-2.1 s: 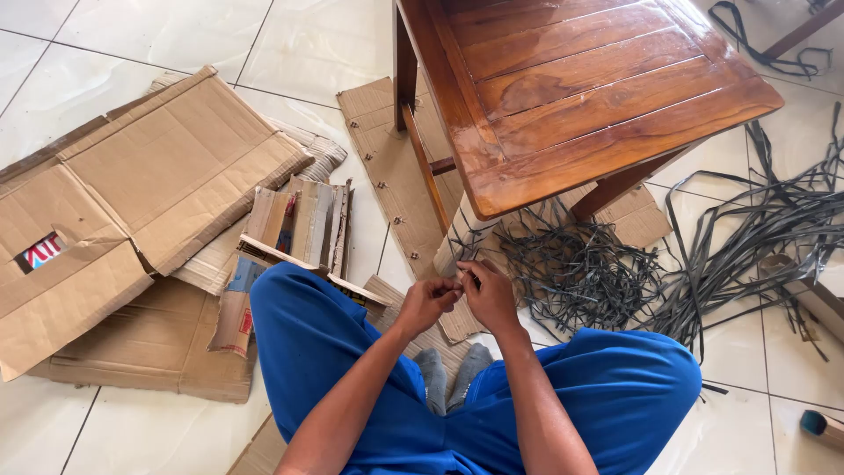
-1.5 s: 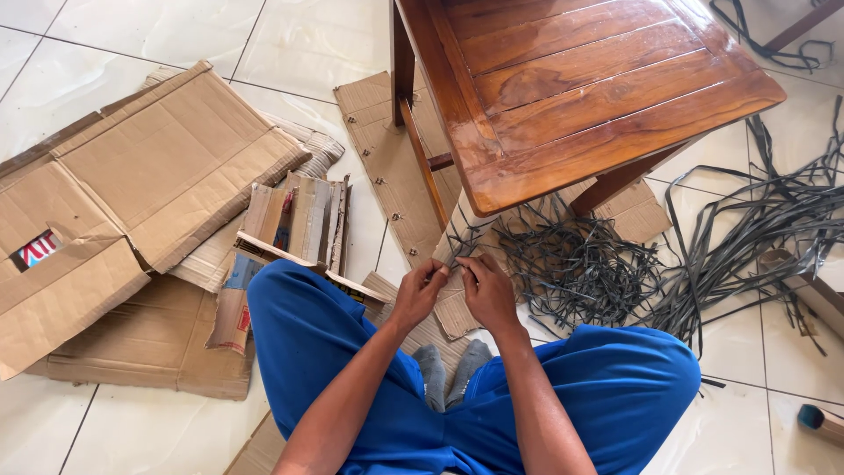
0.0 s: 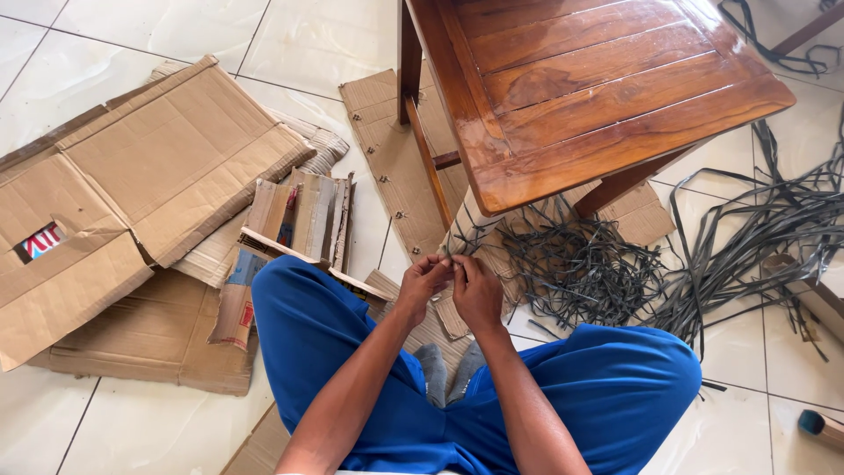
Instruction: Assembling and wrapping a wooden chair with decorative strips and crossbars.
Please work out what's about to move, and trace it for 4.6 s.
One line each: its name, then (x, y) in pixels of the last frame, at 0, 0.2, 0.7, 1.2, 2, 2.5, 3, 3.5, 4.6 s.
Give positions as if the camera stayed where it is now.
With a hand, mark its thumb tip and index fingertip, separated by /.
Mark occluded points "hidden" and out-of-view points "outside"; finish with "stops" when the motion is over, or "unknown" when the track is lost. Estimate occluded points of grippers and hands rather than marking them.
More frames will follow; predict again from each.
black plastic tie strip: (450, 261) (449, 266) (449, 265) (458, 255) (465, 249) (461, 250) (458, 250) stops
left hand: (450, 262)/(448, 261) (449, 272)/(447, 258) (447, 271)/(447, 266) (437, 261)/(435, 259) (433, 267)/(455, 250) (429, 267)/(456, 252) (424, 259)/(448, 248) (427, 262)/(443, 255) (447, 248)/(448, 251)
right hand: (459, 267)/(453, 260) (456, 270)/(452, 265) (458, 277)/(451, 268) (480, 261)/(477, 259) (476, 261)/(469, 250) (465, 271)/(456, 263) (468, 267)/(461, 259) (470, 262)/(469, 260) (455, 259)/(451, 253)

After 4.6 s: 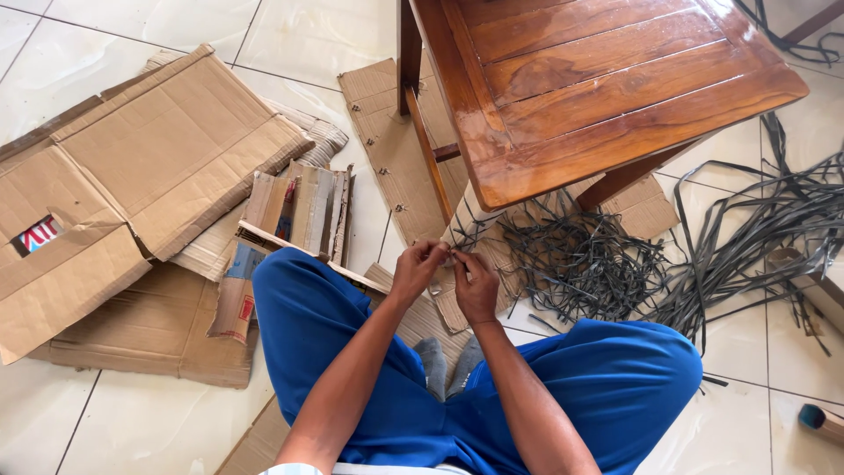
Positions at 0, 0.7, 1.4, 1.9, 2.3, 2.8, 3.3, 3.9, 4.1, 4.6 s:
right hand: (455, 258)/(451, 253) (454, 257)/(451, 256) (455, 256)/(456, 254) (451, 260)/(447, 253) (452, 260)/(448, 252) (456, 262)/(455, 257) (462, 271)/(463, 268) (453, 275)/(455, 276) (450, 278)/(453, 280) (451, 291)/(452, 288)

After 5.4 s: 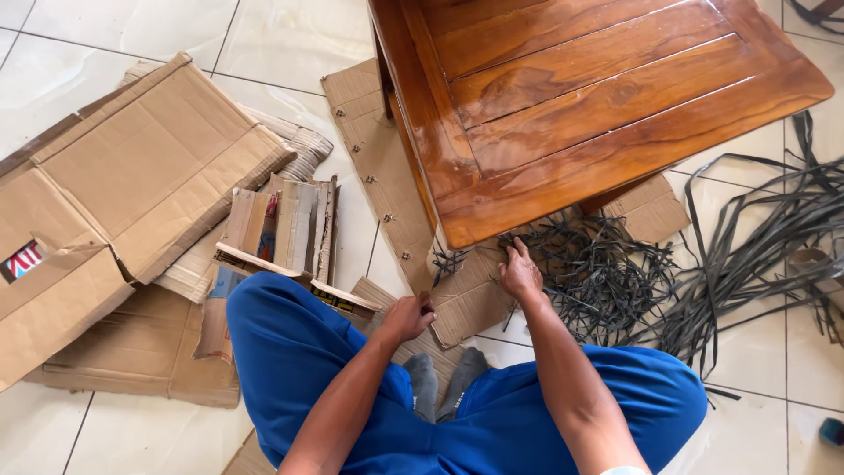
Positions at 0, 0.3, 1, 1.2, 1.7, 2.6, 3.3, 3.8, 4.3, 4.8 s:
black plastic tie strip: (506, 243) (503, 248) (446, 307) (443, 309) (445, 297) (446, 262) (440, 268) (446, 274) (451, 290) (443, 290)
left hand: (434, 315)/(430, 310) (434, 312)/(431, 310) (440, 314)/(444, 310) (430, 311)/(430, 309) (405, 298)/(404, 299) (416, 260)/(415, 241) (415, 257)/(418, 254) (421, 279)/(421, 280) (434, 286)/(433, 279) (440, 291)/(438, 289)
right hand: (501, 266)/(508, 250) (499, 267)/(499, 254) (454, 308)/(455, 306) (453, 316)/(455, 314) (478, 301)/(482, 299) (481, 243)/(479, 240) (474, 254)/(470, 254) (473, 266)/(471, 263) (459, 289)/(461, 285) (449, 288)/(452, 284)

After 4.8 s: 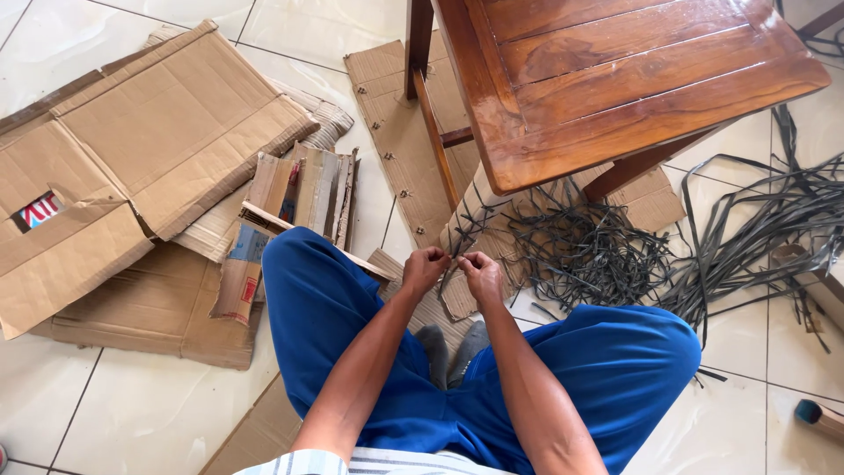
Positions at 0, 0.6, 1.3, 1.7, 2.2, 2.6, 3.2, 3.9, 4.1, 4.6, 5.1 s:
left hand: (451, 261)/(448, 261) (446, 272)/(447, 271) (444, 273)/(446, 268) (438, 277)/(441, 277) (437, 257)/(436, 255) (437, 251)/(441, 252) (443, 251)/(446, 252) (438, 264)/(441, 259) (434, 258)/(435, 256) (430, 252)/(429, 251) (430, 242)/(429, 243)

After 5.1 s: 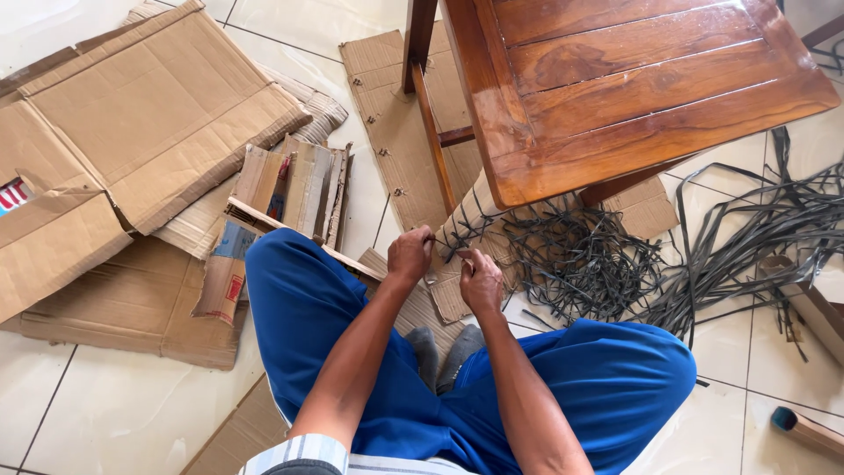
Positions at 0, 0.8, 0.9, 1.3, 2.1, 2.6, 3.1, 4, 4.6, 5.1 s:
left hand: (432, 241)/(431, 243) (428, 249)/(435, 252) (434, 255)/(442, 258) (442, 260)/(442, 259) (449, 253)/(448, 250) (450, 250)/(449, 249) (452, 252)/(449, 253) (449, 252)/(448, 248) (443, 241)/(441, 239) (443, 240)/(442, 238)

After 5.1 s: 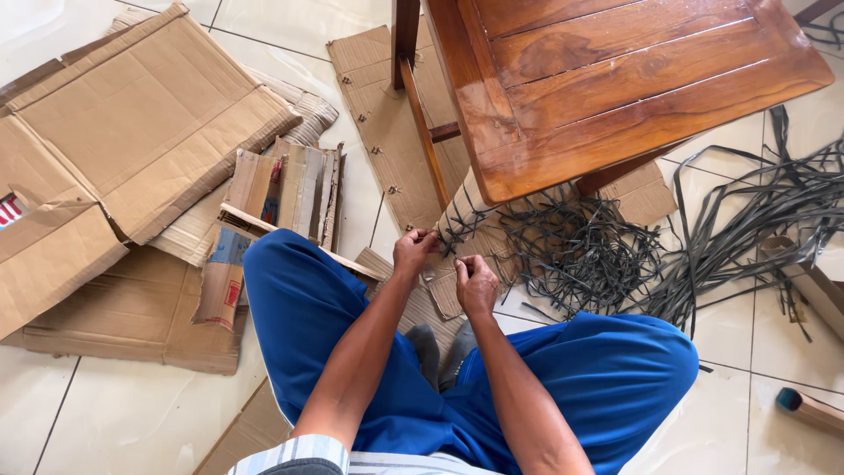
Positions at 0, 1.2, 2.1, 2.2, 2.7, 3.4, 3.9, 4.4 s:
black plastic tie strip: (448, 247) (451, 262) stops
black plastic tie strip: hidden hidden hidden hidden (527, 270) (509, 279) (505, 281) (491, 314)
left hand: (436, 235)/(435, 233) (440, 268)/(439, 268) (441, 300)/(441, 297) stops
right hand: (457, 263)/(460, 263) (461, 293)/(463, 289) (490, 293)/(494, 289) (500, 293)/(503, 288) (524, 285)/(528, 274) (509, 293)/(508, 287) (508, 295)/(507, 293) (491, 314)/(494, 313)

